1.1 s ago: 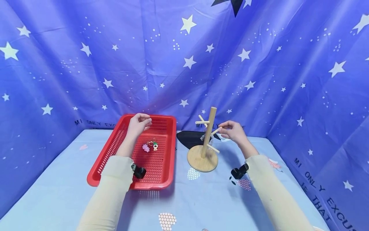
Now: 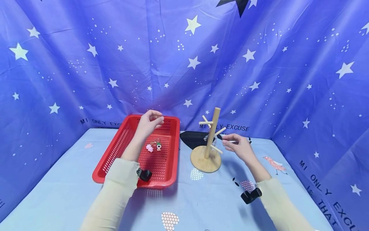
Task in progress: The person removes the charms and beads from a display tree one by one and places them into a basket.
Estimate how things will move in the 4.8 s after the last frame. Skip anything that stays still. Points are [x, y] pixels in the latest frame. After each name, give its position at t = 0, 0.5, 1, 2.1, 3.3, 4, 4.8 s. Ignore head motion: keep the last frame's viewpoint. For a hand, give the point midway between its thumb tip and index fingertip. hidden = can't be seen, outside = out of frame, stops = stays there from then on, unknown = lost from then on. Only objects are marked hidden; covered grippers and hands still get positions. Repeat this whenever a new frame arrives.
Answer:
left hand: [164, 117] [166, 117] [171, 120] [197, 138] [212, 143] [212, 142] [206, 138]
right hand: [226, 140] [221, 149] [220, 150] [226, 149] stops

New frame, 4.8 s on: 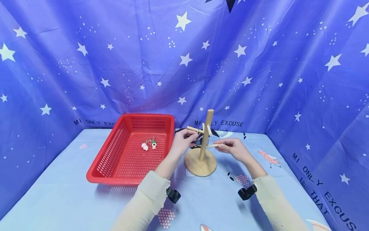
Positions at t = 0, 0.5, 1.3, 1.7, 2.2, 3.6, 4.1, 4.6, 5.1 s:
blue charm keychain: [197, 139] [193, 138] [185, 135] [182, 132] [178, 130] [167, 120] [164, 120] [161, 121] [161, 127]
left hand: [200, 134] [195, 133] [188, 128] [184, 126] [180, 124] [167, 112] [162, 114] [160, 116] [161, 122]

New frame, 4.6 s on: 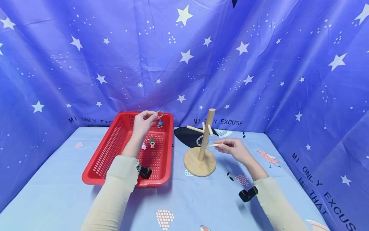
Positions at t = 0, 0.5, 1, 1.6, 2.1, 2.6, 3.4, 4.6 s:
blue charm keychain: [160, 121] [160, 127] [162, 137] [160, 147] [159, 150] stops
left hand: [159, 114] [160, 121] [162, 131] [162, 142] [160, 140] [164, 130] [174, 124] [190, 127]

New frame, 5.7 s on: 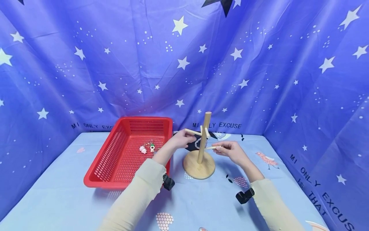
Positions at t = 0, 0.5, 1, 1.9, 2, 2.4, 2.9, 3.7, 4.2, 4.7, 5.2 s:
pale bead bracelet: [198, 144] [198, 144] [198, 143] [196, 133] [196, 132] [191, 130] [186, 125] [168, 123] [159, 124] [146, 131] [137, 151]
left hand: [198, 138] [202, 142] [201, 142] [196, 130] [196, 128] [195, 124] [187, 119] [168, 115] [159, 117] [147, 126] [142, 144]

